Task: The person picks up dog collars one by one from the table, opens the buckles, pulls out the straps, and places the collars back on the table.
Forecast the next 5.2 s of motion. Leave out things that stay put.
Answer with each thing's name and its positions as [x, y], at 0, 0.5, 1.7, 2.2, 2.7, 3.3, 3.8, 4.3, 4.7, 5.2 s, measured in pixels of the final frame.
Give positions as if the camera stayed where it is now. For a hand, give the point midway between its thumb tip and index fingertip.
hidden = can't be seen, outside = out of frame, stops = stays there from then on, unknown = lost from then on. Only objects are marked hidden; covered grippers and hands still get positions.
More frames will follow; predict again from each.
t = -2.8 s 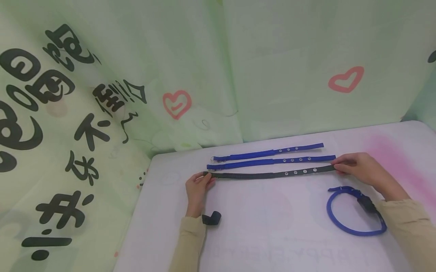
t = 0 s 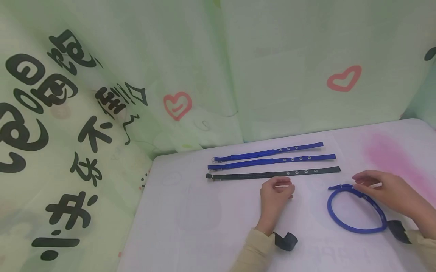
blue dog collar: [356, 230] [356, 230] [352, 231] [337, 230] [322, 234] [307, 234] [295, 236] [292, 243] [291, 243] [292, 239]
left hand: [296, 183] [326, 194] [330, 199] [316, 190] [306, 196] [294, 199] [285, 195] [282, 199] stops
right hand: [356, 183] [357, 188] [352, 188] [336, 186] [319, 189] [299, 191] [286, 192] [284, 191] [286, 183] [286, 184]

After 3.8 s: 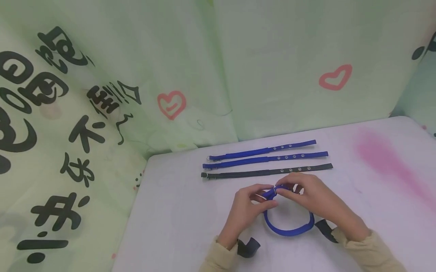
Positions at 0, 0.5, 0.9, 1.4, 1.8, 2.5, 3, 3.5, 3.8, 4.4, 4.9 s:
blue dog collar: [289, 233] [286, 239] [286, 239] [286, 235] [280, 226] [277, 225] [272, 222] [274, 221] [274, 222] [275, 223] [279, 225]
right hand: [281, 190] [278, 188] [281, 181] [280, 181] [278, 183] [275, 186] [277, 184] [277, 181] stops

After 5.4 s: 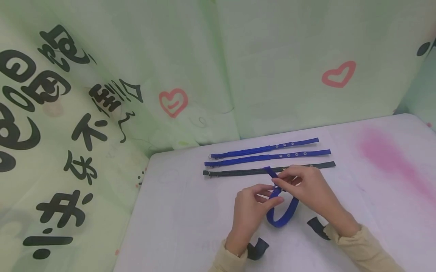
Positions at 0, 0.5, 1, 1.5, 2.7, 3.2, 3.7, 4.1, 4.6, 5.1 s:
blue dog collar: [280, 223] [279, 219] [281, 217] [282, 213] [284, 212] [283, 208] [287, 213] [285, 228] [284, 228] [286, 225]
left hand: [283, 191] [274, 187] [268, 184] [260, 179] [251, 175] [242, 174] [242, 174] [245, 175] [244, 175] [239, 175]
right hand: [280, 181] [283, 178] [290, 180] [298, 178] [309, 175] [318, 172] [296, 174] [263, 188] [252, 198] [254, 200]

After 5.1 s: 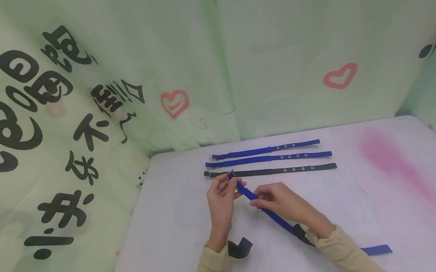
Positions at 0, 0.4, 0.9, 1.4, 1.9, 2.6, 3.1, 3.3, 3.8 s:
blue dog collar: [287, 227] [280, 215] [274, 202] [271, 195] [268, 192] [268, 189] stops
left hand: [240, 176] [229, 175] [219, 175] [208, 178] [203, 180] [203, 182] [209, 181] [210, 182] [210, 184]
right hand: [255, 202] [262, 204] [276, 202] [295, 198] [314, 195] [333, 187] [335, 178] stops

